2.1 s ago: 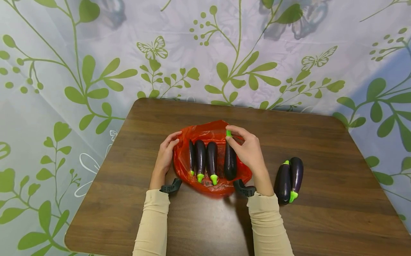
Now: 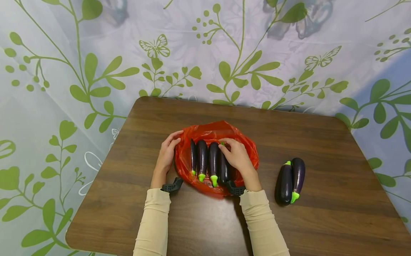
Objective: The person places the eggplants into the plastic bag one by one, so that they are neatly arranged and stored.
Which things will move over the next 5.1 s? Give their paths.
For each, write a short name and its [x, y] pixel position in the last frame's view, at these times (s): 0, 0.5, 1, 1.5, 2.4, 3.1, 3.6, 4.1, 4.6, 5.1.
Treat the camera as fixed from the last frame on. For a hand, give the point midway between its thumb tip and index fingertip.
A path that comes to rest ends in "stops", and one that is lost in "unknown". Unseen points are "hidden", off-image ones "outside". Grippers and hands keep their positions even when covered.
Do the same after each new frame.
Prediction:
right hand: [222, 144] [223, 144] [232, 139] [242, 135] [262, 132] [268, 132] [273, 132] [279, 136] [288, 146] [293, 157]

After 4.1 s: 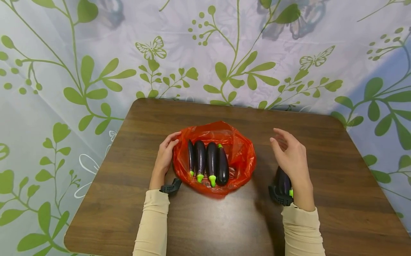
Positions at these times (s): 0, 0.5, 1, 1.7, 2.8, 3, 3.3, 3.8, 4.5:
dark purple eggplant: [292, 186] [292, 186] [292, 186] [292, 186] [296, 179] [296, 178] stops
right hand: [275, 135] [284, 145] [290, 155] [287, 163] [303, 164] [304, 164] [303, 164] [303, 164] [304, 160]

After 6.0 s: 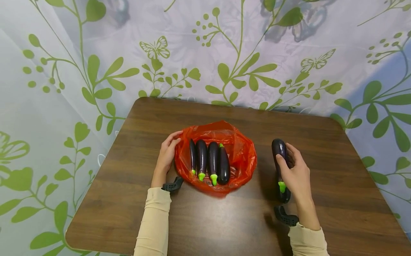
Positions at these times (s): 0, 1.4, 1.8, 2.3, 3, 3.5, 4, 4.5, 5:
dark purple eggplant: [280, 163] [255, 154] [248, 154] [239, 156] [232, 159] stops
right hand: [286, 149] [260, 142] [253, 142] [243, 144] [236, 147] [234, 147] [237, 146] [237, 150] [237, 154]

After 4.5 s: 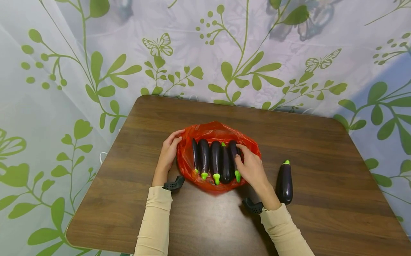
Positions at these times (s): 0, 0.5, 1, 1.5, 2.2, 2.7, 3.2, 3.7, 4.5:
right hand: [239, 150] [239, 154] [240, 156] [244, 155] [255, 151] [264, 150] [276, 149] [285, 151] [291, 156]

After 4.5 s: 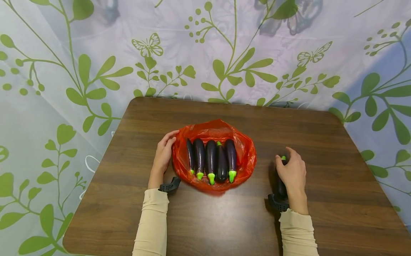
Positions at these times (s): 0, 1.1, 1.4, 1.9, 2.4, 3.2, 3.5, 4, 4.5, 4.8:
dark purple eggplant: [281, 179] [279, 179] [279, 179] [279, 177] [280, 176] [277, 172] [276, 168] [271, 164] [266, 161] [261, 160]
right hand: [286, 152] [281, 156] [281, 156] [282, 157] [280, 163] [279, 159] [279, 156] [275, 151] [268, 147] [265, 146]

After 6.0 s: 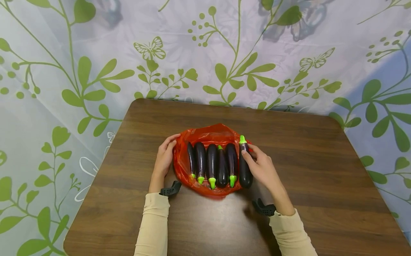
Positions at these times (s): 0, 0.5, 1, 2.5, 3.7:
right hand: [247, 148] [244, 147] [243, 147] [243, 148] [246, 163]

